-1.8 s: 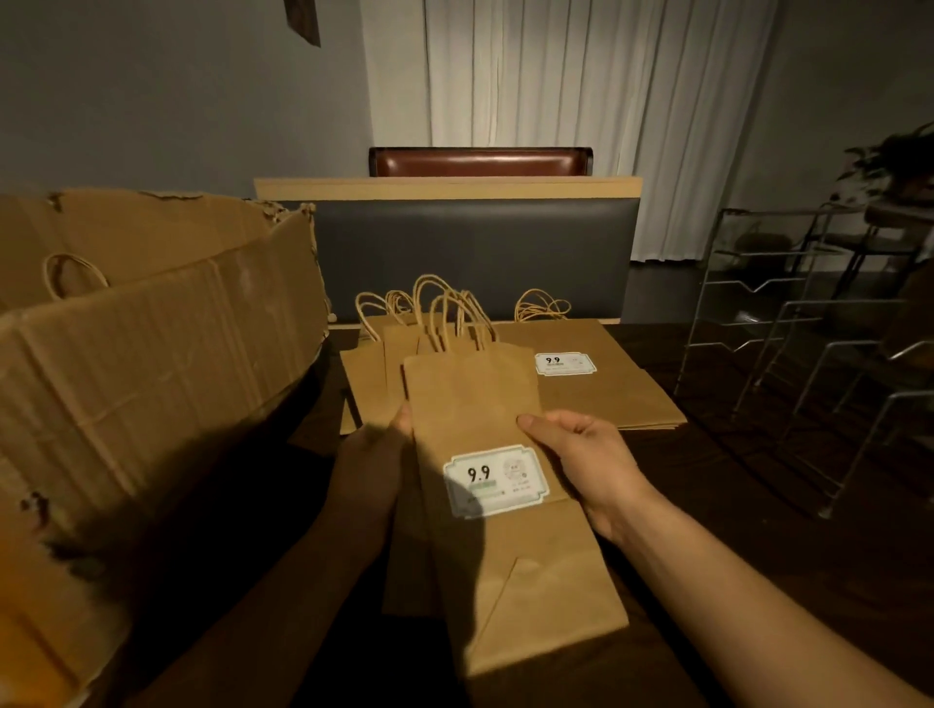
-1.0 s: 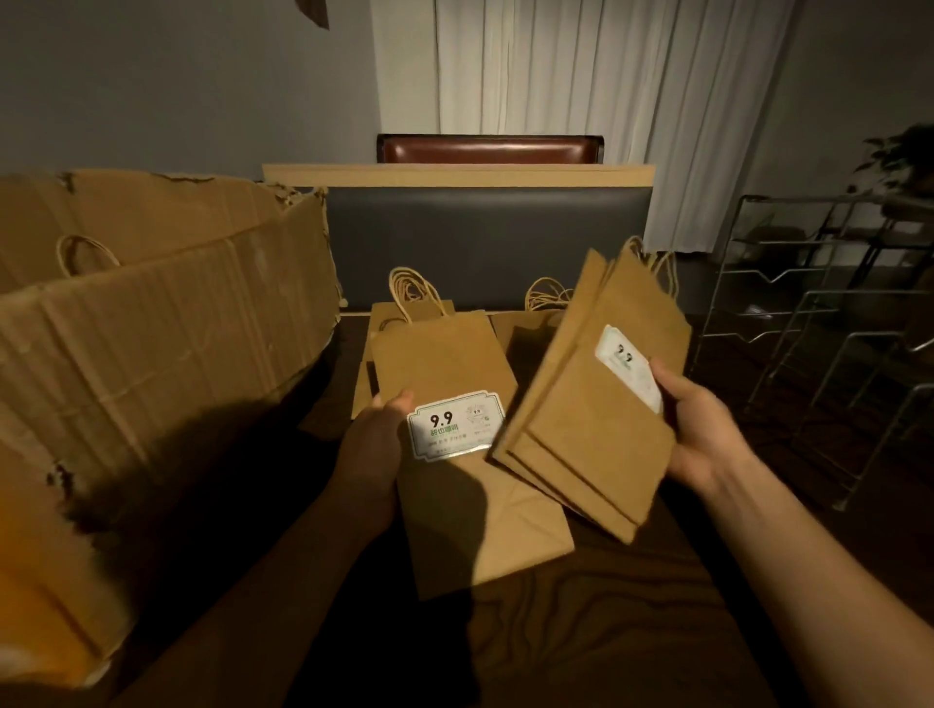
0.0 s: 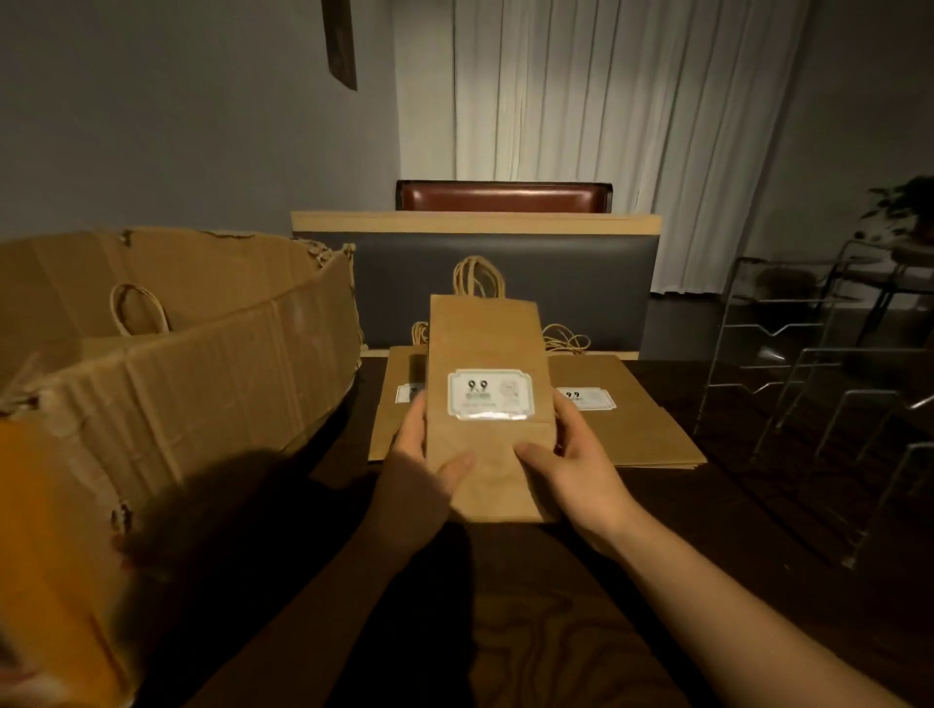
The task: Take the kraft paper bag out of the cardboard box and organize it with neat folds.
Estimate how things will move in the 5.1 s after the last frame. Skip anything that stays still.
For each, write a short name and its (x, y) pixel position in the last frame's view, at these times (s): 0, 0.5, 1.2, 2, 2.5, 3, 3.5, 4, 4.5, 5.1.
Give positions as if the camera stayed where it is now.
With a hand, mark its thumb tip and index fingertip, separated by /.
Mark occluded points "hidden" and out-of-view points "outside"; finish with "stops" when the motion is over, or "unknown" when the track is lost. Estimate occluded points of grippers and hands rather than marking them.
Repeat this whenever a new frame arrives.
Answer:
bunch of kraft paper bags: (490, 409) (432, 394) (487, 395) (437, 391) (420, 410) stops
stack of kraft paper bags: (400, 406) (400, 406) (496, 386) (437, 399) (432, 414) stops
bunch of kraft paper bags: hidden (122, 353) (122, 353) (122, 353) (122, 353) (120, 389) (142, 395) (135, 387) (110, 331) outside
left hand: (472, 457)/(440, 387) (413, 405)/(406, 406) (481, 436)/(443, 394) (414, 431)/(404, 396) (268, 186)/(266, 124) (39, 352)/(23, 349) (113, 398)/(132, 382) (75, 417)/(140, 387) (50, 378)/(81, 368) outside
right hand: (517, 449)/(524, 389) (460, 417)/(464, 405) (499, 463)/(492, 414) (443, 432)/(479, 410) (294, 194)/(284, 175) (197, 361)/(230, 362) (252, 387)/(259, 384) (233, 362)/(219, 345) (192, 224)/(155, 192) outside

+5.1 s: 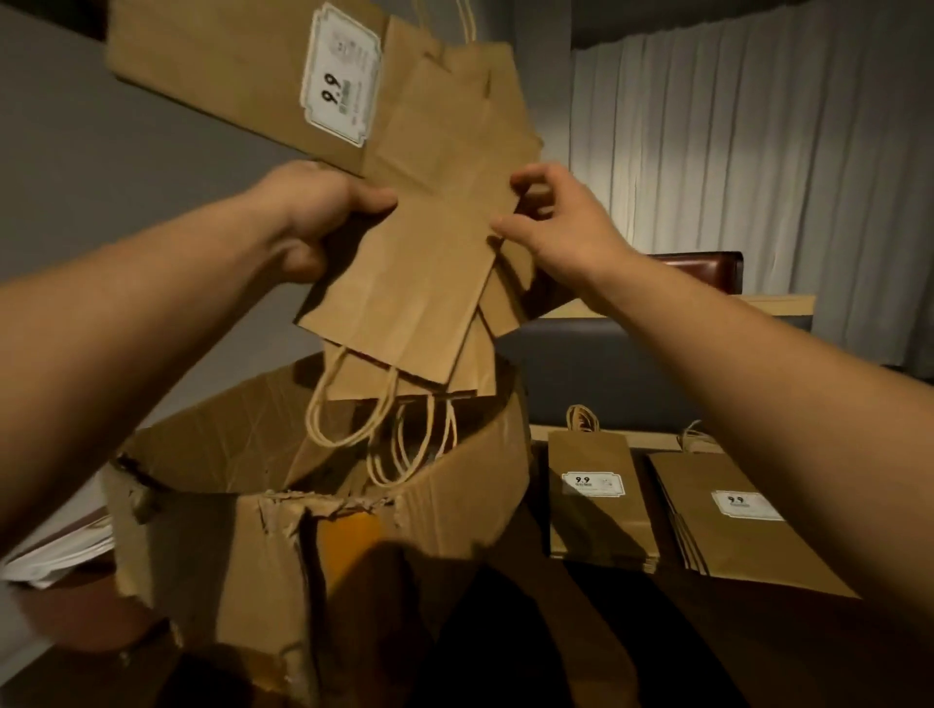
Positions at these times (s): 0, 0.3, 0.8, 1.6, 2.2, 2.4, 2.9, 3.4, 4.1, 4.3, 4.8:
bunch of kraft paper bags: (423, 219) (624, 235) (738, 576) (726, 645) (698, 651) (718, 665) (712, 650) (741, 631) (760, 592) (770, 514) (776, 617)
left hand: (400, 204)/(398, 199) (586, 233)/(591, 220) (694, 571)/(691, 556) (669, 580)/(648, 557) (689, 602)/(667, 568) (676, 593)/(666, 563) (636, 570)/(631, 547) (639, 546)/(632, 534) (642, 557)/(652, 545) (640, 559)/(648, 547) (650, 568)/(623, 525)
right hand: (494, 213)/(512, 170) (758, 231)/(744, 204) (863, 559)/(845, 550) (758, 607)/(807, 540) (630, 478)/(642, 469) (752, 360)/(762, 360) (845, 523)/(840, 527) (788, 565)/(776, 561) (856, 511)/(838, 491) (896, 434)/(875, 403) (825, 528)/(792, 512)

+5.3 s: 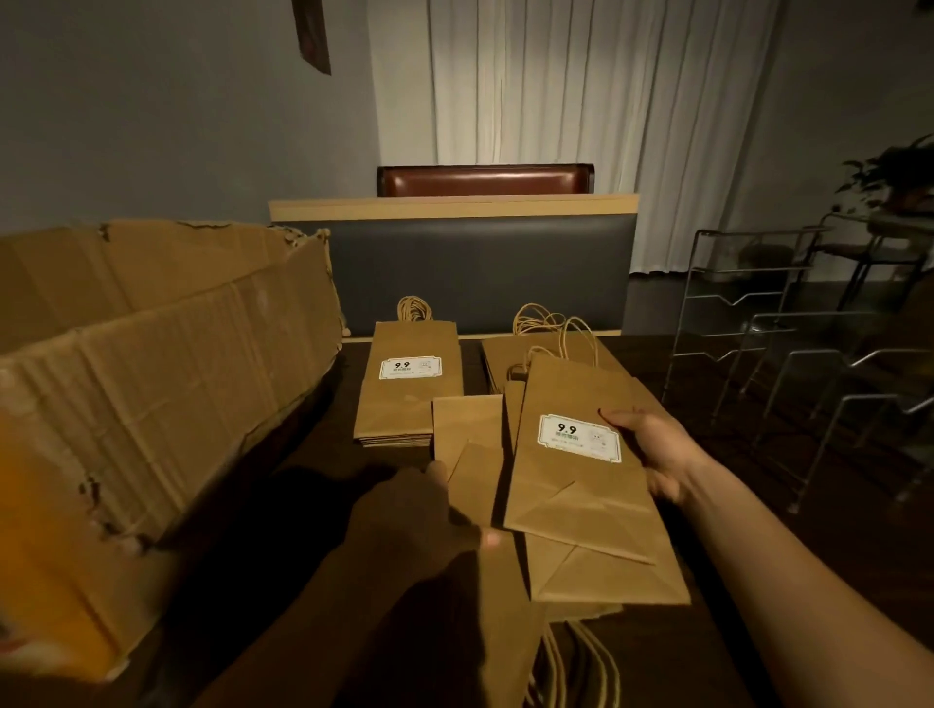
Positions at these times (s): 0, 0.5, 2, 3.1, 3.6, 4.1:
bunch of kraft paper bags: (547, 489) (559, 499) (572, 491) (581, 471) (577, 458) (550, 370)
left hand: (496, 533)/(449, 470) (477, 488)/(457, 478) (481, 460)/(482, 452) (407, 267)/(399, 226) (493, 490)/(562, 476) (505, 406)/(497, 375)
right hand: (599, 419)/(593, 408) (626, 419)/(620, 432) (587, 422)/(578, 418) (589, 422)/(575, 431) (611, 387)/(572, 395) (580, 373)/(588, 338)

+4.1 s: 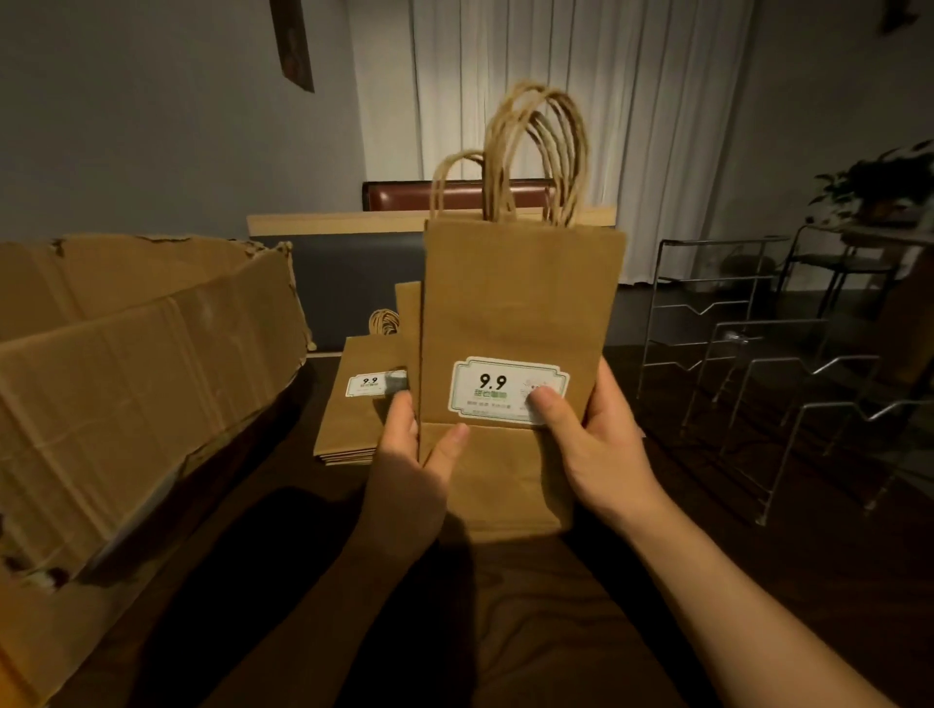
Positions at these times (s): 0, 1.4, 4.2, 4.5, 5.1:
bunch of kraft paper bags: (506, 382) (373, 379) (345, 391) stops
bunch of kraft paper bags: hidden hidden (5, 366) (73, 378) (97, 405)
left hand: (462, 421)/(453, 389) (369, 373)/(342, 377) outside outside outside/(18, 460)
right hand: (536, 385)/(544, 349) (409, 370)/(422, 381) (146, 321)/(112, 316) (116, 358)/(117, 372) (119, 290)/(141, 323)

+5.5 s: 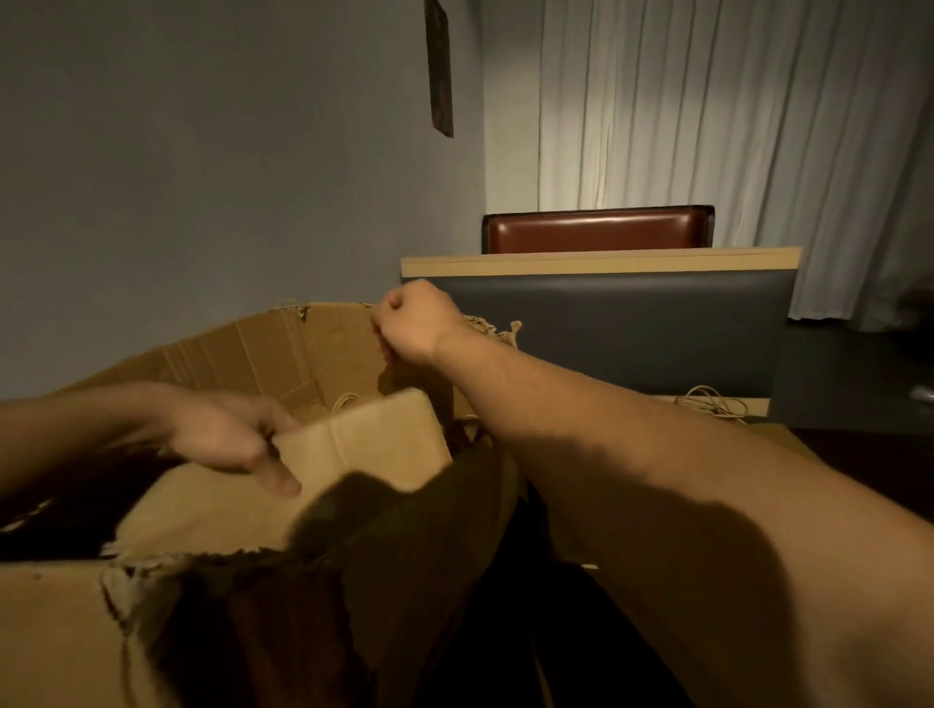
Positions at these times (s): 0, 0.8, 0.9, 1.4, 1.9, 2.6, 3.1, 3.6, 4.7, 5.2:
bunch of kraft paper bags: (321, 474) (747, 534) (759, 588) (750, 618) (755, 610) (779, 629) (804, 579) (799, 674) (794, 643) (801, 652)
left hand: (302, 504)/(309, 485) (696, 461)/(678, 446) (708, 533)/(690, 515) (695, 582)/(666, 547) (703, 583)/(635, 537) (703, 570)/(647, 536) (694, 594)/(708, 586) (709, 582)/(701, 612) (660, 568)/(675, 567) (651, 573)/(684, 585)
right hand: (381, 313)/(375, 339) (794, 452)/(764, 450) (799, 523)/(776, 523) outside/(931, 505) (874, 571)/(836, 563) (850, 597)/(816, 584) outside outside/(893, 664) (914, 560)/(901, 538) (873, 592)/(857, 568)

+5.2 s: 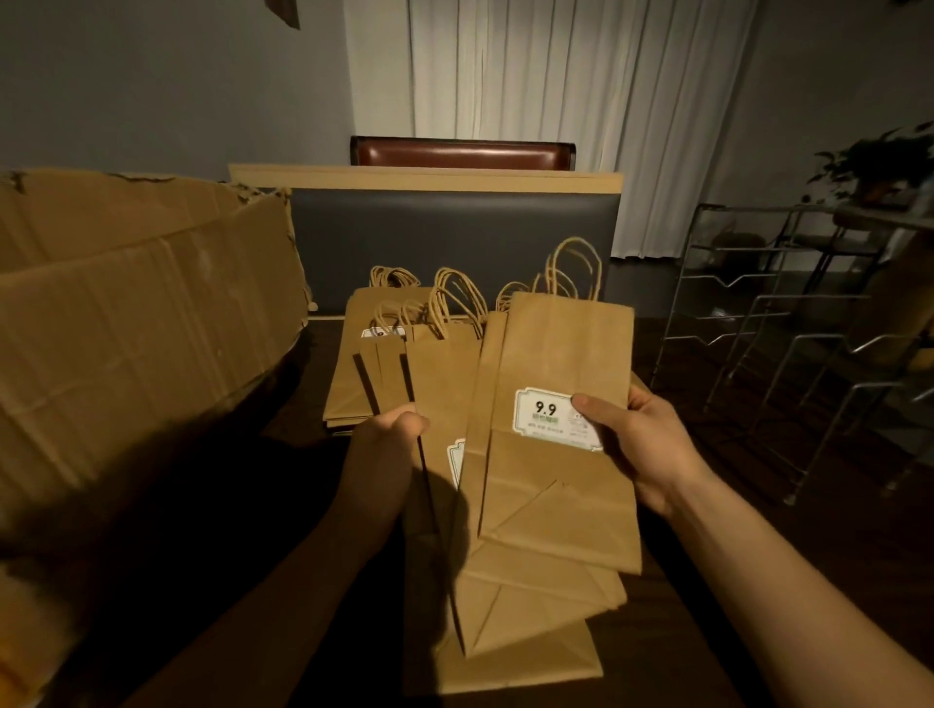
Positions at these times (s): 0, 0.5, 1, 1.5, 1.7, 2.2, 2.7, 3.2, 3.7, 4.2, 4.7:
bunch of kraft paper bags: (518, 460) (514, 460) (507, 452) (473, 461) (477, 460) (469, 463) (472, 473) (474, 455) (526, 476) (505, 431) (675, 464)
left hand: (404, 416)/(432, 423) (429, 421)/(459, 411) (422, 412)/(429, 384) (422, 409)/(416, 371) (423, 411)/(405, 358) (415, 405)/(391, 359) (400, 408)/(385, 357) (372, 395)/(353, 351) (429, 415)/(399, 376) (383, 383)/(400, 369) (520, 409)/(511, 410)
right hand: (573, 405)/(570, 391) (572, 409)/(560, 400) (640, 412)/(629, 397) (550, 380)/(562, 378) (517, 395)/(523, 391) (655, 497)/(669, 434) (588, 355)/(596, 356) (538, 403)/(536, 396) (629, 435)/(603, 421) (606, 377)/(594, 363) (707, 419)/(698, 387)

